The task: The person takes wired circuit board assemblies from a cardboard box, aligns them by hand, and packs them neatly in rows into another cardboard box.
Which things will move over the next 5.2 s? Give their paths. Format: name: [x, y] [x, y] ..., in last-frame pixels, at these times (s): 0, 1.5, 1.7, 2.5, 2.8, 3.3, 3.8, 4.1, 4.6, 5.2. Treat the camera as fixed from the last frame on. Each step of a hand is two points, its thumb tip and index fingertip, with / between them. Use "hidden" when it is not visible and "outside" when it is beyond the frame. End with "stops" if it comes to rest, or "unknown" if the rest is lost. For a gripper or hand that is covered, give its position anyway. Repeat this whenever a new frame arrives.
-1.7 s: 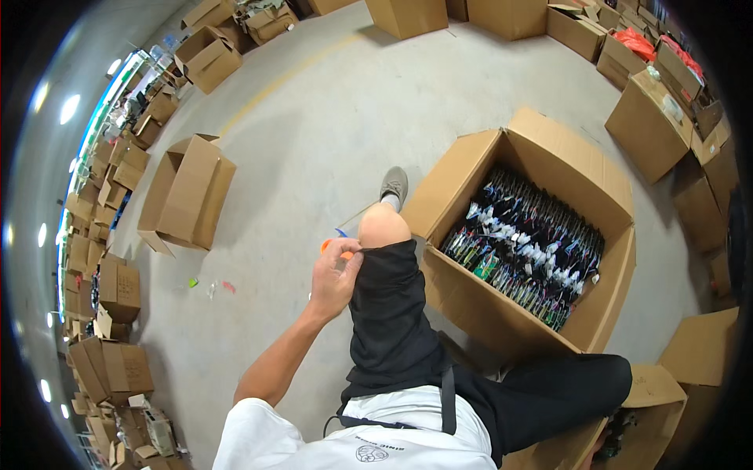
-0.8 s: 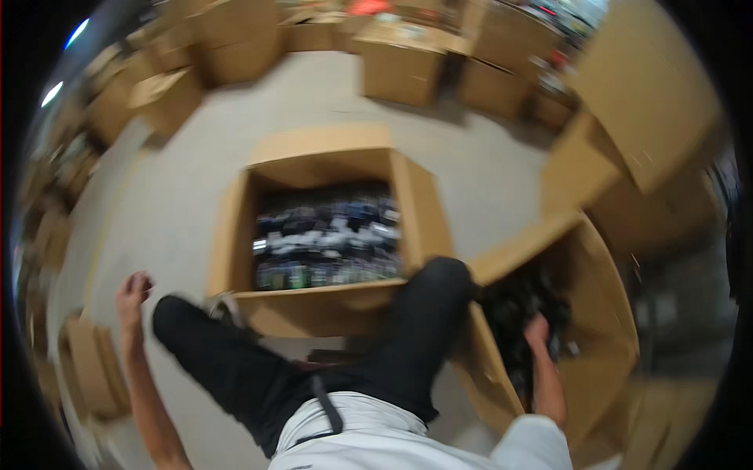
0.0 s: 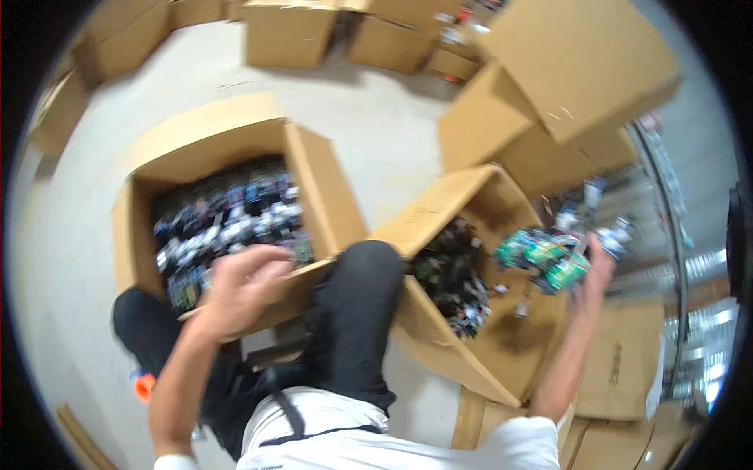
bunch of wired green circuit boards: [548, 256] [225, 271] [234, 260] [230, 269] [226, 265] [238, 257] [257, 247] [257, 246] [258, 253] [237, 276]
left hand: [283, 267]/[287, 261] [178, 246]/[218, 213] [187, 244]/[232, 217] [197, 249]/[225, 224] [185, 252]/[214, 214] [195, 242]/[228, 228] [201, 237]/[236, 223] [227, 237]/[232, 226] [251, 278]/[227, 222] [244, 314]/[182, 279]
right hand: [592, 237]/[591, 234] [228, 222]/[244, 198] [236, 250]/[250, 190] [236, 265]/[249, 226] [239, 286]/[245, 237] [238, 287]/[255, 245] [263, 259]/[270, 237] [247, 278]/[262, 245] [272, 273]/[268, 260] [276, 280]/[257, 261]

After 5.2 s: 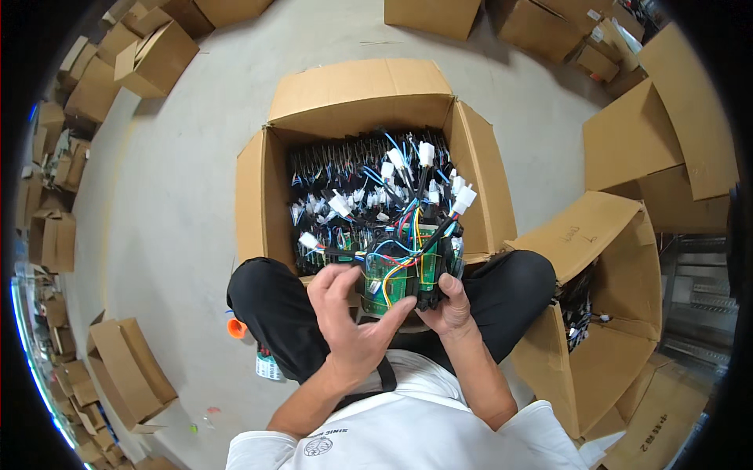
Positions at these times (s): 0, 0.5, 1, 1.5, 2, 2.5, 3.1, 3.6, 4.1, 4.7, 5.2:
bunch of wired green circuit boards: [406, 266] [414, 269] [411, 271] [418, 259] [396, 268] [395, 278] [394, 280] [392, 271] [384, 220] [363, 233] [358, 239]
left hand: [408, 305]/[354, 264] [405, 306]/[364, 259] [392, 305]/[356, 264] [343, 272]/[341, 247] [373, 265]/[361, 249] [367, 280]/[370, 271] [379, 293]/[369, 281] [376, 288]/[373, 282] [370, 222]/[368, 226] [350, 234]/[348, 244] [344, 240]/[343, 251]
right hand: [443, 276]/[420, 248] [432, 289]/[430, 249] [426, 291]/[427, 255] [418, 291]/[440, 246] [395, 298]/[425, 253] [385, 304]/[408, 273] [399, 293]/[423, 273] [407, 284]/[419, 274] [386, 212]/[407, 214] [368, 233]/[379, 236] [367, 238]/[379, 236]

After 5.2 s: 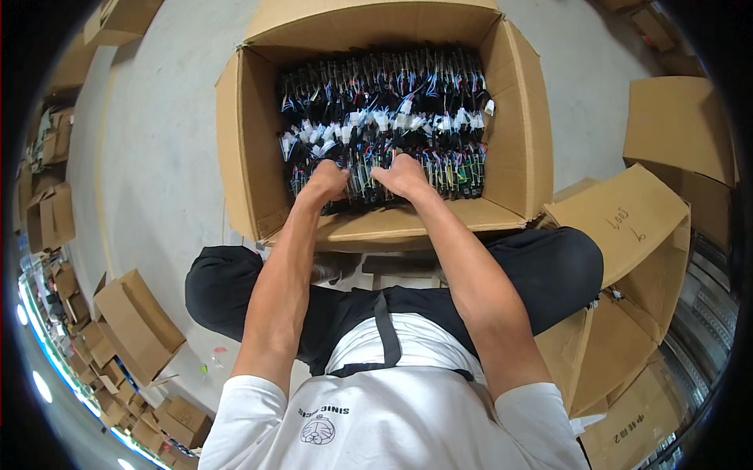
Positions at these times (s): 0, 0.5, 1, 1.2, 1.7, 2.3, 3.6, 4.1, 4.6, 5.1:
bunch of wired green circuit boards: [365, 172] [357, 173] [368, 169] [370, 178] [380, 177] hidden hidden hidden hidden hidden
left hand: [348, 173]/[347, 184] [344, 169]/[336, 183] [361, 153]/[357, 143] [358, 172]/[359, 160] [371, 180]/[372, 148] [409, 216]/[393, 196] [198, 280]/[199, 283] [228, 237]/[224, 241] [220, 235]/[229, 247] [210, 231]/[214, 253]
right hand: [375, 172]/[390, 168] [363, 169]/[383, 166] [366, 170]/[386, 166] [369, 183]/[386, 181] [382, 163]/[396, 165] [402, 145]/[404, 146] [411, 133]/[423, 125] [406, 123]/[417, 118] [444, 250]/[450, 223] [649, 276]/[646, 273]

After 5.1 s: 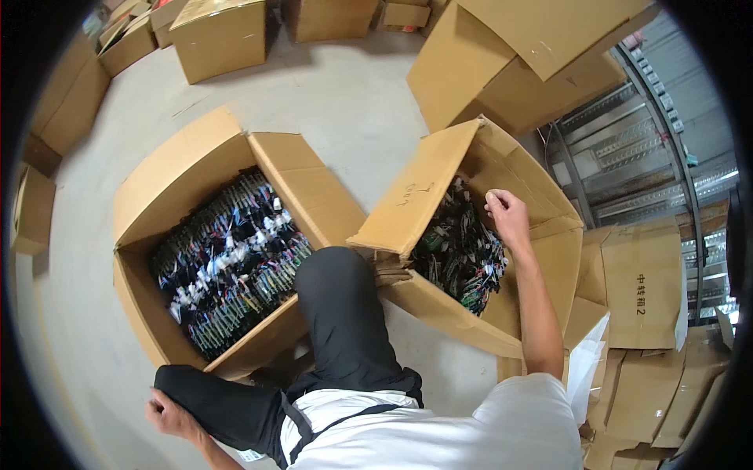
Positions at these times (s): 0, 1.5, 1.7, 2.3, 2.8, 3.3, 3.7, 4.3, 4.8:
bunch of wired green circuit boards: hidden hidden [479, 279] [499, 274] [522, 249] [553, 200] [572, 246] [179, 354] [213, 352]
left hand: [151, 389]/[162, 406] [133, 388]/[135, 395] [135, 388]/[136, 398] [138, 386]/[141, 393] [143, 384]/[146, 390] [152, 383]/[155, 386] [253, 310]/[241, 270] [151, 392]/[155, 350] [170, 347]/[189, 324]
right hand: [486, 198]/[487, 198] [478, 266]/[488, 263] [465, 265]/[479, 245] [498, 258]/[502, 260] [568, 215]/[565, 217] [634, 154]/[628, 163] unknown

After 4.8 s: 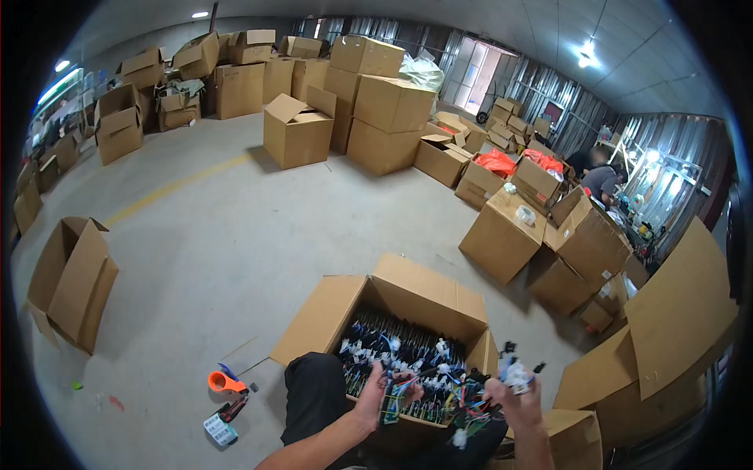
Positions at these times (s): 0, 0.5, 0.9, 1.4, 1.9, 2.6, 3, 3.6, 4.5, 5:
bunch of wired green circuit boards: [441, 397] [409, 421] [387, 422] [396, 413] [397, 418] [392, 414] [406, 412] [403, 412] [419, 410] [409, 417]
left hand: [376, 363]/[414, 373] [384, 385]/[408, 394] [366, 381]/[408, 385] [367, 384]/[399, 386] [366, 389]/[394, 393] [365, 392]/[388, 394] [369, 392]/[396, 396] [386, 393]/[402, 400] [402, 390]/[395, 382] [396, 393]/[408, 388]
right hand: [493, 378]/[495, 379] [415, 368]/[416, 372] [393, 355]/[415, 334] [399, 424]/[427, 394] [423, 417]/[431, 403] [402, 423]/[425, 395] [435, 411]/[453, 393] [409, 420]/[431, 397] [414, 422]/[448, 403] [397, 434]/[435, 414]

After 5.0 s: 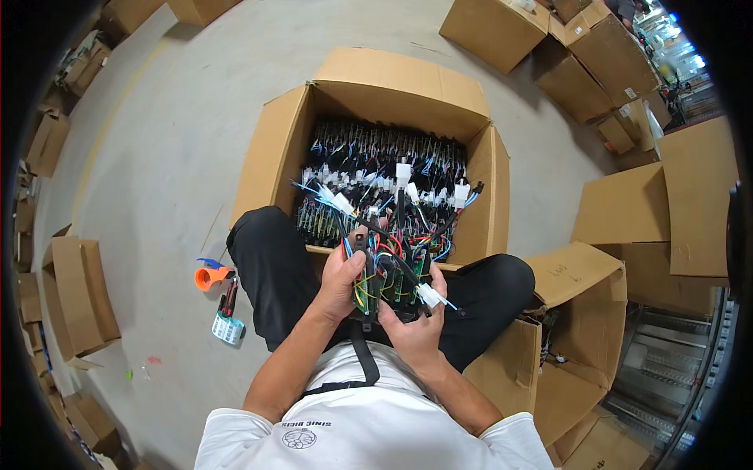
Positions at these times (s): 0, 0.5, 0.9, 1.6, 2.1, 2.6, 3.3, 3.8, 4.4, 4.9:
bunch of wired green circuit boards: [388, 277] [375, 283] [382, 299] [348, 315] [342, 259] [372, 273] [380, 254] [352, 270] [383, 274] [393, 271]
single wired green circuit board: hidden hidden hidden hidden hidden hidden [603, 301] [399, 261] [421, 266] [424, 270]
left hand: [357, 248]/[382, 228] [337, 244]/[378, 250] [360, 264]/[396, 265] [331, 267]/[354, 261] [312, 229]/[369, 216] [332, 238]/[371, 231] [333, 217]/[384, 207] [310, 241]/[352, 232] [351, 244]/[378, 245] [375, 255]/[369, 251]
right hand: [378, 302]/[425, 267] [371, 317]/[411, 278] [397, 300]/[399, 270] [374, 256]/[381, 249] [550, 304]/[551, 305] [540, 338]/[543, 327] [608, 309]/[607, 294] [391, 275]/[410, 243] [407, 274]/[424, 246] [407, 280]/[423, 260]

